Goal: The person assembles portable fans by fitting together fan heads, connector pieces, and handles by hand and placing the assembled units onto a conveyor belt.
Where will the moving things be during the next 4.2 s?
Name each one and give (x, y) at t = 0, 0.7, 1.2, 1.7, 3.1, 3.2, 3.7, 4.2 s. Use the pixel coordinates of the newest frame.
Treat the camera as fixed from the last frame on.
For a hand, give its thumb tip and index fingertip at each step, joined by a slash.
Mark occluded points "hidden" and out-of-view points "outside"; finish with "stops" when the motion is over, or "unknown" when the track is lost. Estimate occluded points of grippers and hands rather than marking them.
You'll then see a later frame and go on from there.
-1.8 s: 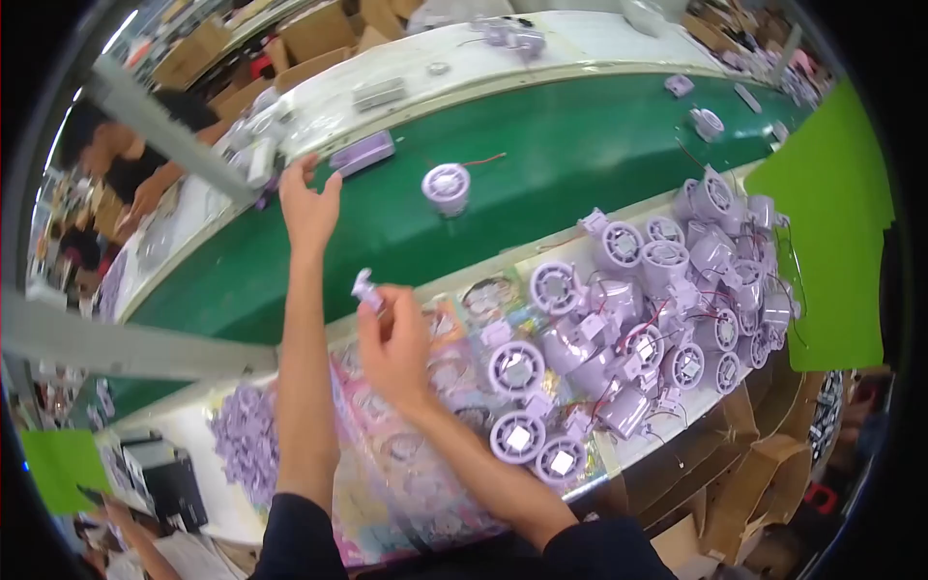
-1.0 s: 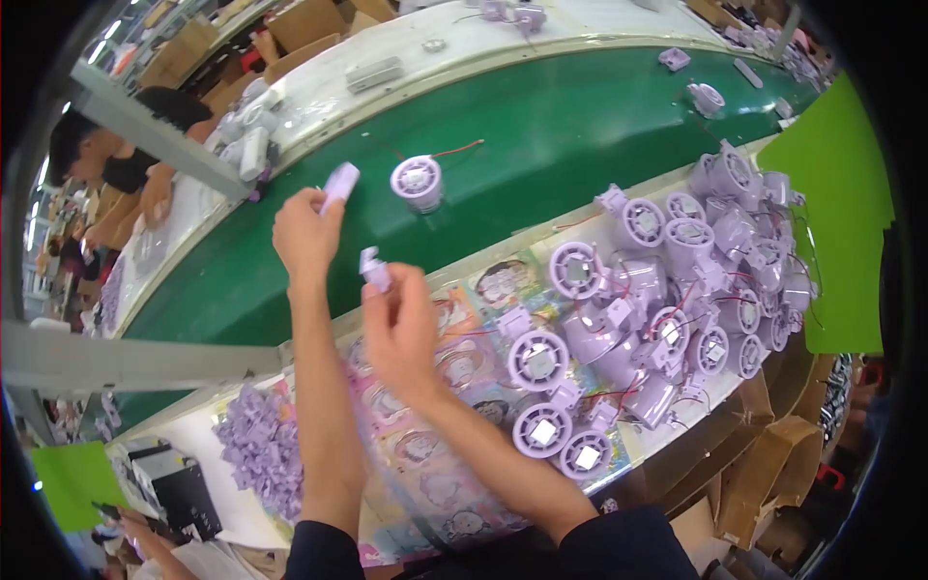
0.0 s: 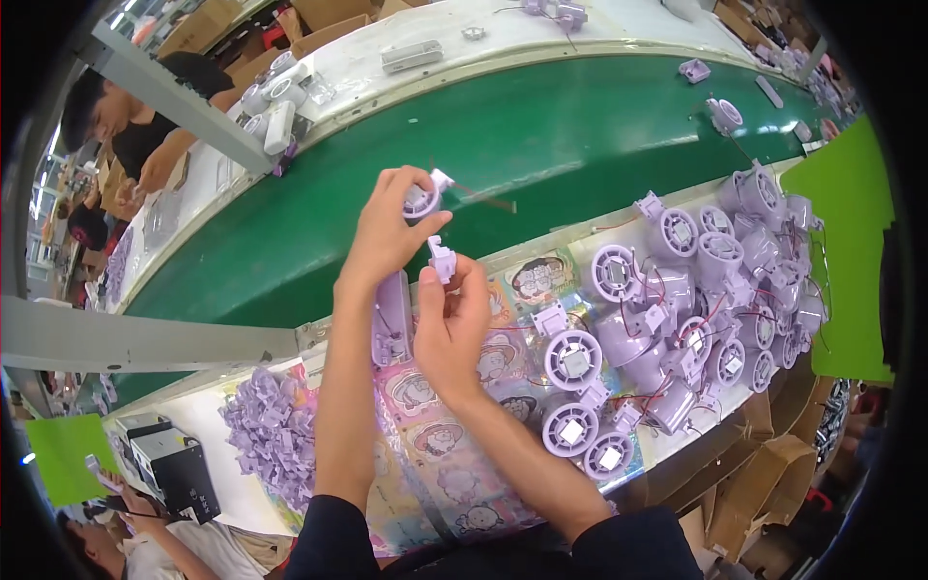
small purple connector piece: (441, 260) (412, 279) (416, 294) (398, 314) (402, 289) (409, 284) (413, 288) (402, 324)
purple fan handle shell: (392, 322) (392, 322) (392, 322) (392, 322) (390, 328) (387, 320) (384, 317) (383, 343)
purple fan head with wires: (420, 199) (377, 326) (375, 330) (366, 349) (443, 306) (449, 301) (464, 286) (437, 313)
left hand: (443, 218)/(427, 184) (389, 328)/(370, 293) (389, 341)/(346, 291) (382, 329)/(369, 320) (377, 349)/(386, 299) (376, 340)/(370, 295) (399, 335)/(368, 295) (403, 348)/(385, 299)
right hand: (424, 272)/(433, 263) (407, 289)/(407, 263) (410, 303)/(399, 290) (392, 326)/(387, 310) (417, 308)/(421, 283) (437, 324)/(424, 276) (468, 314)/(439, 264) (454, 329)/(401, 303)

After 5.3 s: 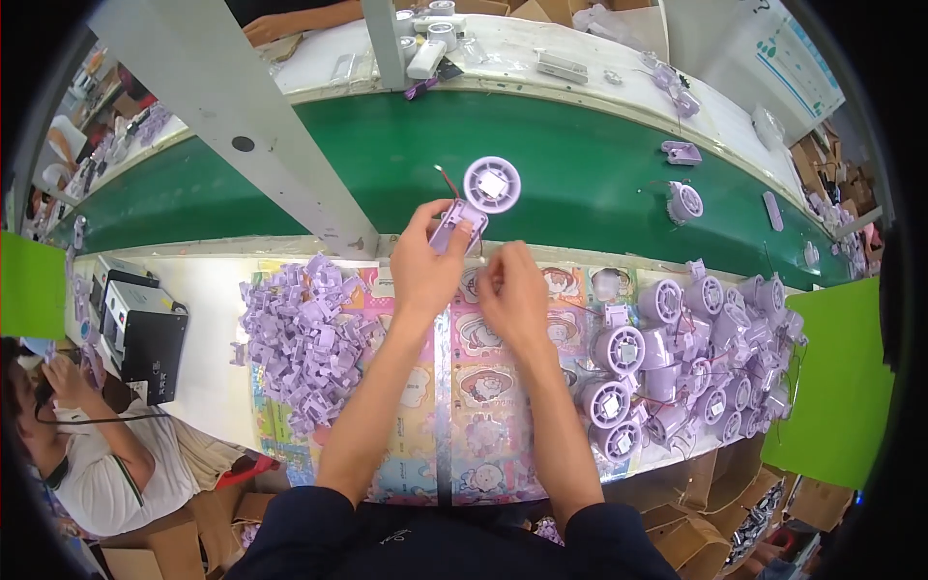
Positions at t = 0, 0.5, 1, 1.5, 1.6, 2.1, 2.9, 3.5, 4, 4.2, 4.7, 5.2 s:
small purple connector piece: (467, 219) (452, 151) (403, 146) (403, 146) (403, 146) (403, 146) hidden hidden hidden hidden hidden hidden
purple fan handle shell: (451, 232) (430, 173) (364, 167) stops
purple fan head with wires: (492, 184) (466, 129) (414, 123) stops
purple fan head with wires: (684, 203) (684, 203) (684, 203) (649, 216) (649, 224) (402, 499) (407, 456) stops
purple fan head with blue center: hidden hidden hidden hidden hidden hidden (187, 339) (195, 324) (436, 534) outside (637, 516) (751, 521)
purple fan handle shell: hidden hidden hidden hidden hidden hidden (200, 387) (204, 373) (404, 517) (425, 543) (486, 527) (485, 417)
left hand: (468, 225)/(452, 208) (455, 154)/(440, 149) (611, 156)/(618, 126) (640, 220)/(641, 191) (631, 227)/(631, 194) (418, 493)/(414, 479) (383, 431)/(356, 409) (225, 357)/(217, 351) (428, 493)/(425, 455) (451, 513)/(455, 466) (494, 523)/(491, 466) (469, 383)/(460, 353)
right hand: (498, 271)/(506, 269) (481, 275)/(490, 273) (471, 276)/(479, 264) (456, 280)/(471, 254) (453, 280)/(466, 256) (436, 305)/(441, 291) (426, 322)/(430, 307) (452, 338)/(450, 327) (473, 539)/(419, 448) (439, 566)/(448, 485) (663, 491)/(637, 439) (750, 517)/(756, 512)

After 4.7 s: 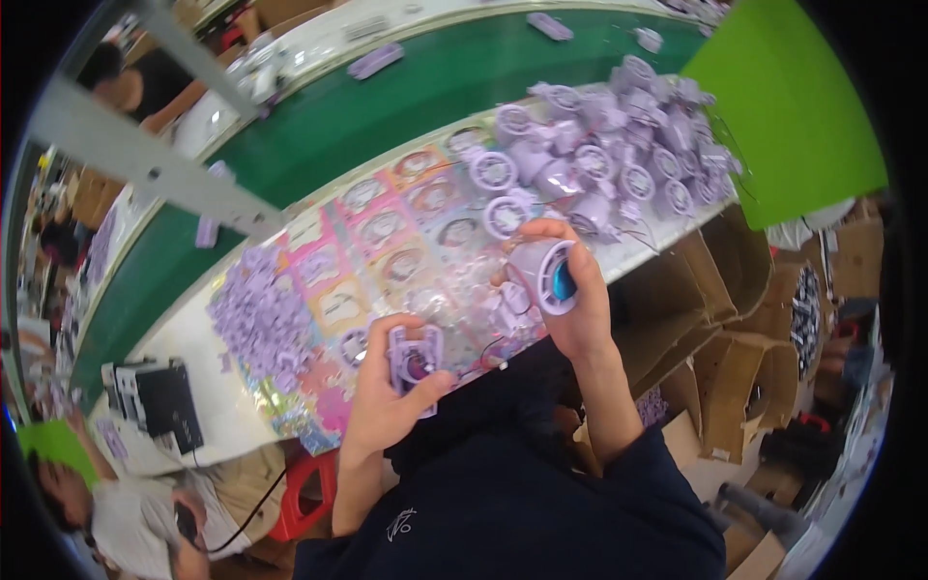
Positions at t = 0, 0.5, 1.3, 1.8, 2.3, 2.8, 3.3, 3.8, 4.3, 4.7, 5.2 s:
purple fan handle shell: (376, 61) (376, 61) (376, 61) (376, 61) (376, 61) (376, 61) (290, 134) (396, 237) stops
purple fan head with blue center: (545, 274) (786, 298) hidden hidden hidden hidden hidden hidden hidden hidden hidden
purple fan handle shell: (416, 362) (393, 293) (392, 284) (406, 280) (304, 361) (334, 385) (333, 388) (326, 384) (313, 381) (296, 333) (351, 238)
purple fan head with wires: (508, 217) (508, 217) (508, 217) (508, 217) (508, 217) (508, 217) (508, 217) (508, 217) (508, 217) (508, 217) (484, 268)
left hand: (450, 375)/(418, 322) (386, 278)/(369, 261) (389, 265)/(378, 261) (422, 266)/(399, 253) (326, 344)/(301, 333) (361, 380)/(342, 367) (361, 386)/(338, 367) (348, 375)/(330, 357) (334, 368)/(314, 351) (313, 319)/(293, 302) (360, 226)/(331, 201)
right hand: (580, 252)/(530, 229) (784, 296)/(788, 289) (773, 247)/(774, 243) (762, 260)/(766, 261) (442, 256)/(428, 238) (333, 135)/(306, 114) (304, 146)/(307, 139) (434, 279)/(423, 265) (439, 313)/(429, 294) (477, 305)/(469, 279) (475, 285)/(492, 244)

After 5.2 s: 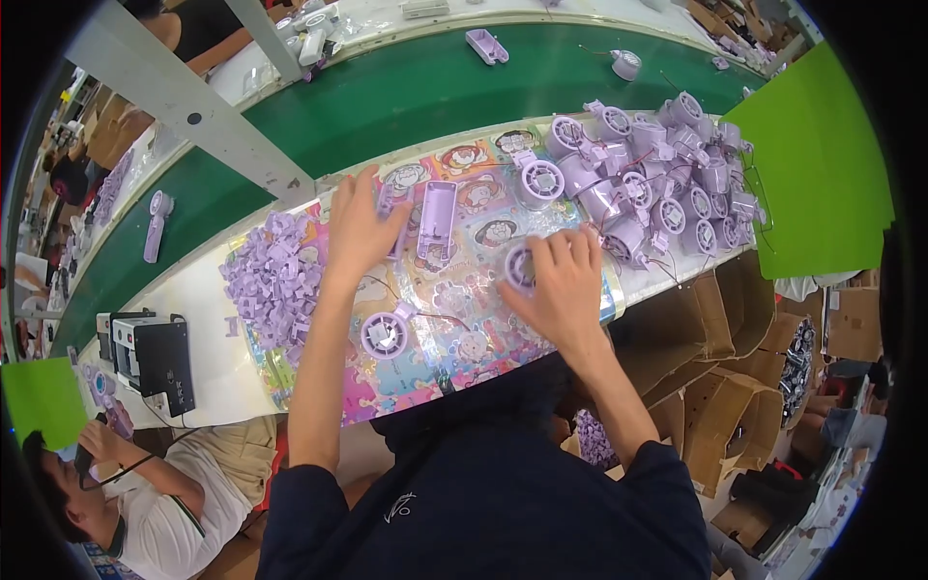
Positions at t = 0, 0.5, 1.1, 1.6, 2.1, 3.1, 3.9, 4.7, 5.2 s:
purple fan handle shell: (436, 220) (442, 233) (475, 278) (453, 245) (368, 125) (291, 144) stops
purple fan head with wires: (525, 268) (521, 311) (542, 284) (500, 243) (366, 81) (284, 116) stops
purple fan head with blue center: hidden (209, 306) (209, 306) (209, 306) (209, 306) (208, 306) (471, 310) (498, 250) (515, 233)
purple fan handle shell: hidden (195, 351) (195, 351) (195, 351) (195, 351) (193, 338) (401, 325) (376, 282) (558, 293)
left hand: (400, 204)/(373, 174) (420, 232)/(463, 208) (462, 301)/(488, 247) (466, 261)/(461, 225) (372, 109)/(360, 118) (219, 331)/(193, 320) (417, 334)/(418, 286) (409, 301)/(385, 229) (556, 325)/(507, 240)
right hand: (510, 283)/(534, 246) (506, 336)/(504, 301) (539, 311)/(509, 277) (521, 270)/(480, 243) (473, 287)/(469, 266) (448, 289)/(434, 267) (447, 342)/(444, 285) (477, 260)/(500, 231) (534, 325)/(535, 291)

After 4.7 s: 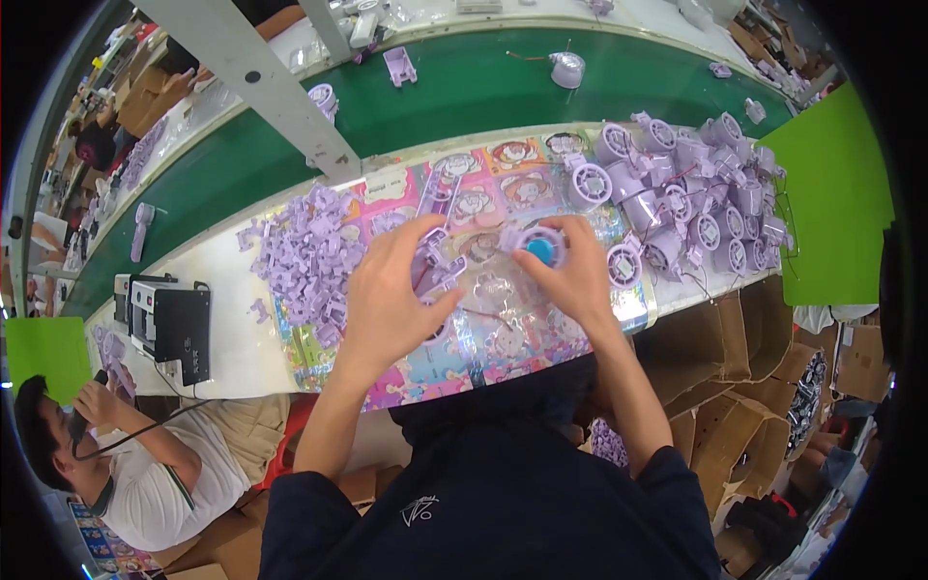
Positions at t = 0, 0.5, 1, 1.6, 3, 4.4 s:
purple fan head with blue center: (539, 249) (561, 230) stops
purple fan handle shell: (434, 265) (604, 295) (799, 330) hidden hidden hidden
purple fan handle shell: (399, 65) (399, 65) (399, 65) (399, 65) (312, 98) (488, 220)
purple fan head with wires: (567, 68) (567, 68) (567, 68) (567, 68) (567, 68) (541, 158)
left hand: (451, 291)/(437, 215) (595, 327)/(555, 239) (519, 313)/(519, 281) (531, 318)/(531, 285) (321, 116)/(306, 92) (413, 268)/(403, 226)
right hand: (519, 257)/(543, 230) (571, 327)/(573, 293) (800, 322)/(796, 323) (762, 234)/(758, 232) (485, 297)/(485, 288) (537, 161)/(533, 127)

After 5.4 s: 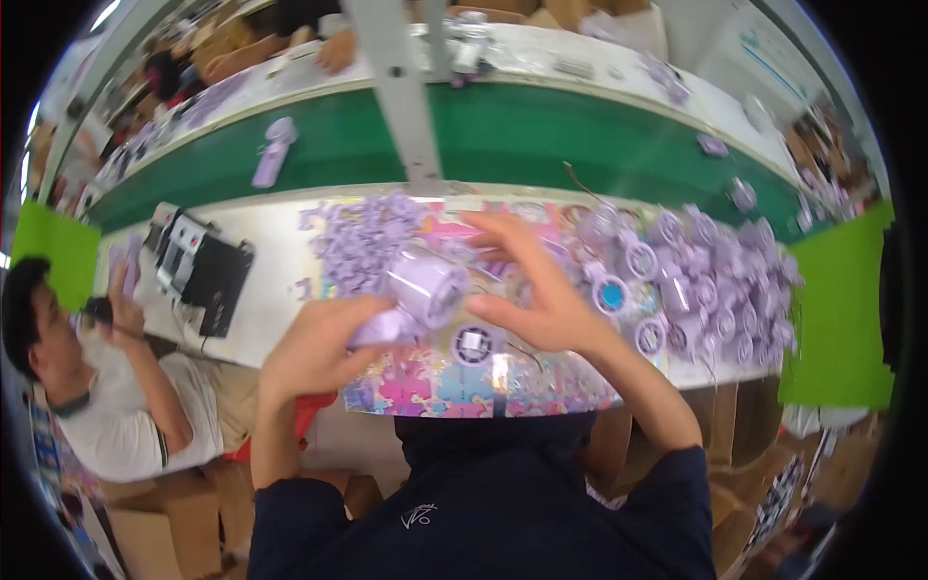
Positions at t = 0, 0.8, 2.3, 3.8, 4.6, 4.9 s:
purple fan head with blue center: (610, 294) (610, 294) (610, 294) (609, 345) (597, 347) (592, 354)
purple fan head: (426, 284) (716, 354) hidden hidden hidden hidden
purple fan handle shell: (377, 329) (553, 366) (552, 359) (531, 340) (548, 340) (546, 336)
left hand: (386, 342)/(390, 307) (541, 365)/(537, 333) (544, 360)/(538, 351) (538, 360)/(552, 329) (552, 358)/(559, 340) (546, 352)/(558, 333)
right hand: (478, 300)/(467, 231) (712, 367)/(705, 336) (803, 426)/(802, 419) (608, 378)/(583, 341) (591, 376)/(571, 349) (593, 377)/(569, 348)

